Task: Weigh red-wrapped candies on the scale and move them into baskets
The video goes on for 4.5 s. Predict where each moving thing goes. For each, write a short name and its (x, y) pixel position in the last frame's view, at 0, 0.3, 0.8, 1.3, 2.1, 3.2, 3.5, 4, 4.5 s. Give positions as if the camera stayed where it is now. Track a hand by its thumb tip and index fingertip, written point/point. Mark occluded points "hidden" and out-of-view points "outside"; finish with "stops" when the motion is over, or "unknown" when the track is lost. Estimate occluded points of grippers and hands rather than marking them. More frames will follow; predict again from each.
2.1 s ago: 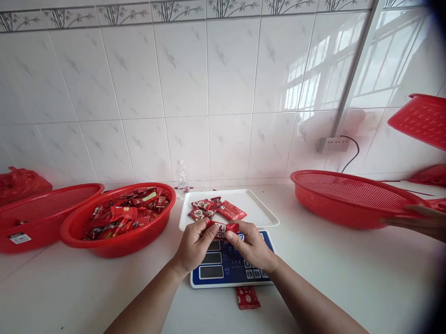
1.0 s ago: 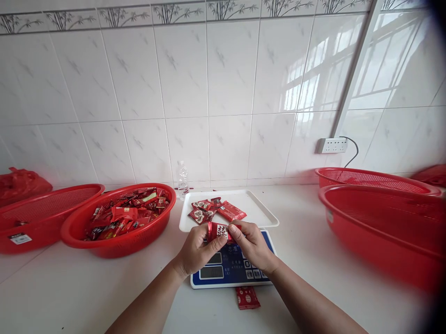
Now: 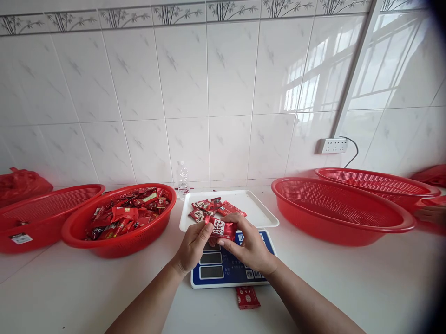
left hand: (212, 222)/(216, 241) (216, 227)/(218, 240) (218, 231)/(223, 236) (219, 230)/(222, 240) (217, 235)/(221, 238) (221, 231)/(224, 241) stops

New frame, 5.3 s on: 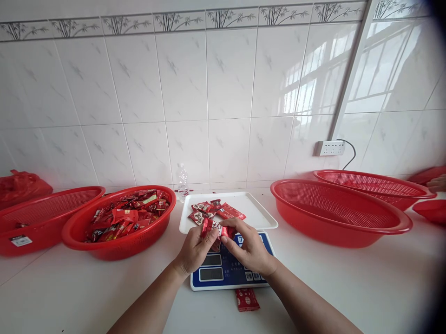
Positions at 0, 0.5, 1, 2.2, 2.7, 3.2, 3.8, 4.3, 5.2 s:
right hand: (223, 236)/(220, 228) (224, 236)/(220, 227) (230, 227)/(221, 228) (225, 229)/(223, 235) (222, 232)/(222, 238) (228, 227)/(227, 236) (219, 238)/(224, 237) (222, 235)/(224, 238) (220, 235)/(223, 235)

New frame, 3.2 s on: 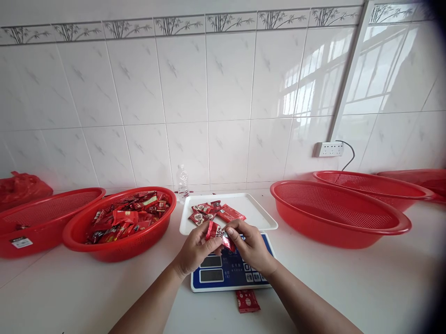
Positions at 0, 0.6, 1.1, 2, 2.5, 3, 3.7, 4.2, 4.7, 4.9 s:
left hand: (223, 236)/(222, 236) (222, 233)/(219, 243) (223, 235)/(218, 243) (220, 229)/(220, 241) (221, 231)/(221, 241) (220, 231)/(223, 239) (218, 229)/(220, 238) (215, 226)/(216, 241) (218, 228)/(216, 243) (221, 231)/(221, 243)
right hand: (227, 228)/(227, 237) (219, 239)/(224, 238) (222, 236)/(224, 240) (220, 237)/(223, 236) (221, 234)/(226, 239) (221, 233)/(230, 243) (225, 230)/(232, 246) stops

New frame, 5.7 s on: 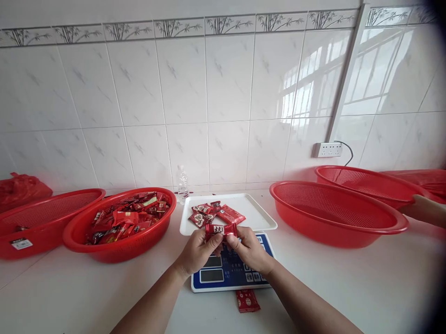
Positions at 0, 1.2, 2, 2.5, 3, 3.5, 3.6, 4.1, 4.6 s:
red candy packet with white label: (221, 229) (225, 235) (222, 227) (219, 224) (218, 226) (219, 236) (221, 234) (291, 193) hidden
left hand: (223, 234)/(224, 246) (220, 230)/(219, 243) (225, 234)/(226, 244) (218, 229)/(219, 245) (217, 229)/(221, 234) (228, 243)/(224, 250) (229, 244)/(225, 250) (222, 235)/(221, 243) (184, 206)/(183, 202)
right hand: (227, 233)/(226, 248) (223, 234)/(230, 249) (227, 227)/(230, 242) (230, 225)/(230, 237) (225, 228)/(229, 237) (223, 232)/(226, 238) (225, 230)/(230, 239) (294, 186)/(291, 192) (246, 206)/(245, 196)

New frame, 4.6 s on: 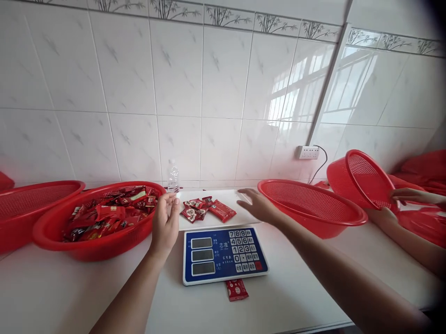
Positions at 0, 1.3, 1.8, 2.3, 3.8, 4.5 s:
maroon candy packet with white lettering: (207, 199) (207, 199) (207, 199) (207, 199) (208, 200) (289, 185)
left hand: (178, 200)/(177, 196) (182, 203)/(183, 201) (182, 203)/(183, 201) (183, 203)/(185, 203) stops

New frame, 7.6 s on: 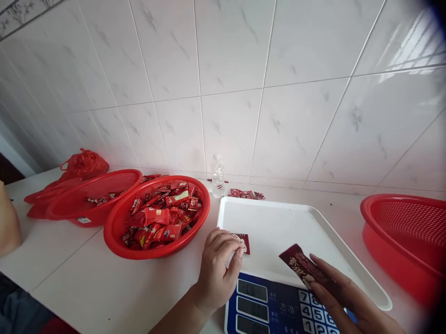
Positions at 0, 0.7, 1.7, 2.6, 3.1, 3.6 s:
maroon candy packet with white lettering: hidden (281, 254) (293, 262) stops
red candy with yellow print: hidden hidden hidden (234, 227) (246, 243) (264, 259)
left hand: (238, 250)/(247, 252) (204, 231)/(208, 227) (190, 208)/(189, 207) (245, 220)/(235, 225) (248, 234)/(254, 221) (251, 249)/(254, 225)

